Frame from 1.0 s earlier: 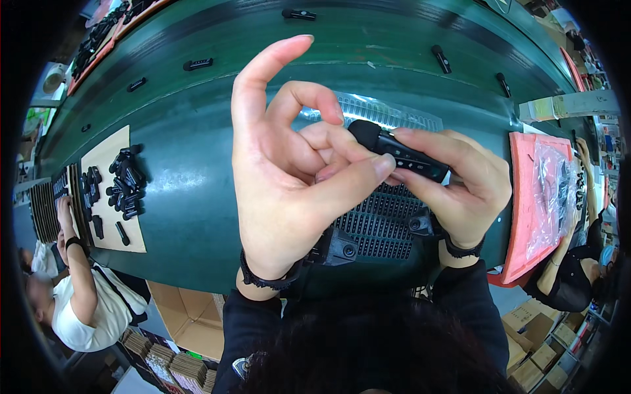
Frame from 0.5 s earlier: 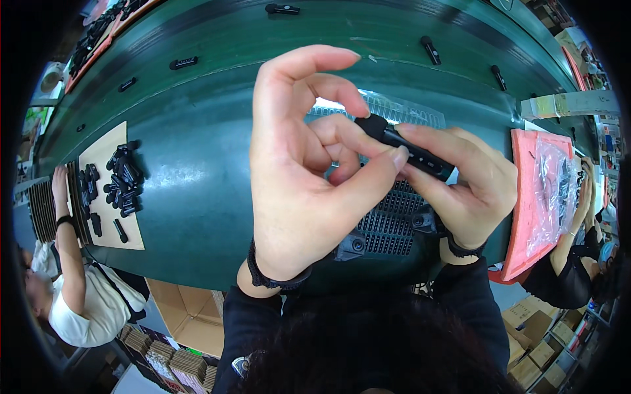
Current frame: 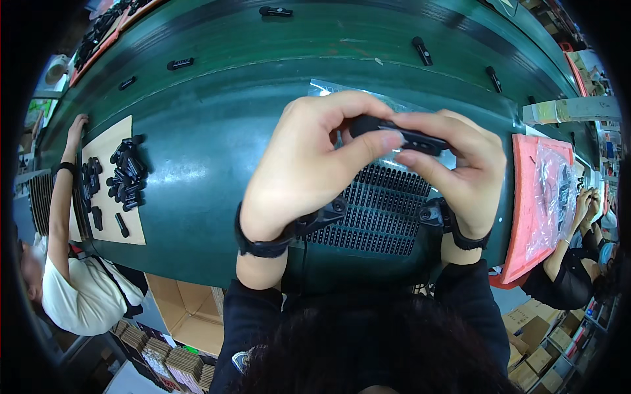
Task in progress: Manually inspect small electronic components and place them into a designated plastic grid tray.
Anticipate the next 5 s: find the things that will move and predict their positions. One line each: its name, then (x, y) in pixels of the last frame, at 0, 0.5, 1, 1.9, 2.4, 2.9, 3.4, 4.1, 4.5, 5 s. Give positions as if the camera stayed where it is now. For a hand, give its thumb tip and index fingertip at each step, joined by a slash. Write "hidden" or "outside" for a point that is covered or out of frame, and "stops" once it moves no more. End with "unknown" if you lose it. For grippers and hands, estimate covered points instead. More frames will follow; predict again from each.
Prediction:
black clip-on microphone: (400, 137) (368, 104) (342, 57) (243, 46) stops
black clip-on microphone: (422, 51) (422, 51) (422, 51) (383, 58) (358, 101) (361, 97) (354, 106) (342, 52) (339, 37) (311, 34)
black button-label sticker: (418, 142) (385, 108) (349, 56) (248, 45) stops
black button-label sticker: hidden hidden hidden (335, 115) (385, 127) (392, 124) (325, 102) (345, 51) (343, 37) (317, 34)
left hand: (383, 143)/(386, 119) (360, 107)/(362, 87) (325, 91)/(316, 64) (324, 140)/(319, 85) (363, 149)/(340, 92) (374, 143)/(351, 103) (378, 123)/(380, 109) (329, 79)/(321, 71) (377, 163)/(380, 155) (380, 169)/(380, 168)
right hand: (407, 153)/(405, 115) (407, 106)/(385, 86) (362, 56)/(350, 54) (406, 66)/(394, 50) (388, 147)/(394, 111) unknown

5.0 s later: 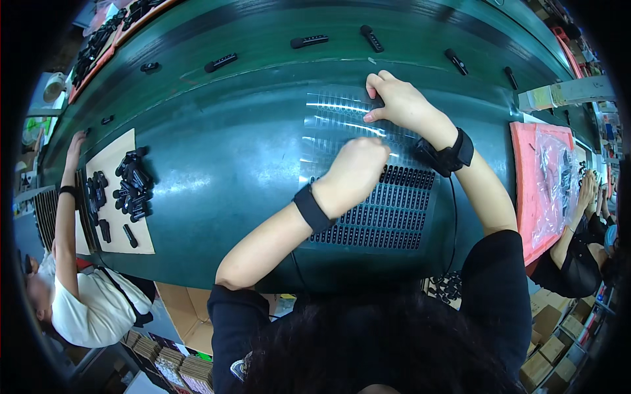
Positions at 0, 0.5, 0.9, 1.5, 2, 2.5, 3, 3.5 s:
black clip-on microphone: (372, 38) (357, 34) (363, 33) (335, 88) (356, 106) (338, 108) (310, 101) (387, 34)
black button-label sticker: hidden hidden (378, 136) (394, 128) (396, 130) (407, 128) (374, 113) (393, 34)
black button-label sticker: hidden hidden (325, 36) (313, 23) (315, 31) (324, 29) (349, 38) (318, 58)
black button-label sticker: hidden hidden hidden hidden hidden (319, 129) (300, 113) (281, 97)
left hand: (381, 166)/(380, 165) (403, 190)/(415, 168) (335, 134)/(288, 50) (357, 126)/(307, 41) (360, 122)/(309, 36) (361, 121)/(330, 44) (358, 107)/(334, 48) (309, 85)/(295, 67)
right hand: (369, 119)/(377, 94) (348, 43)/(368, 34) (373, 65)/(383, 44) (395, 143)/(407, 111) unknown

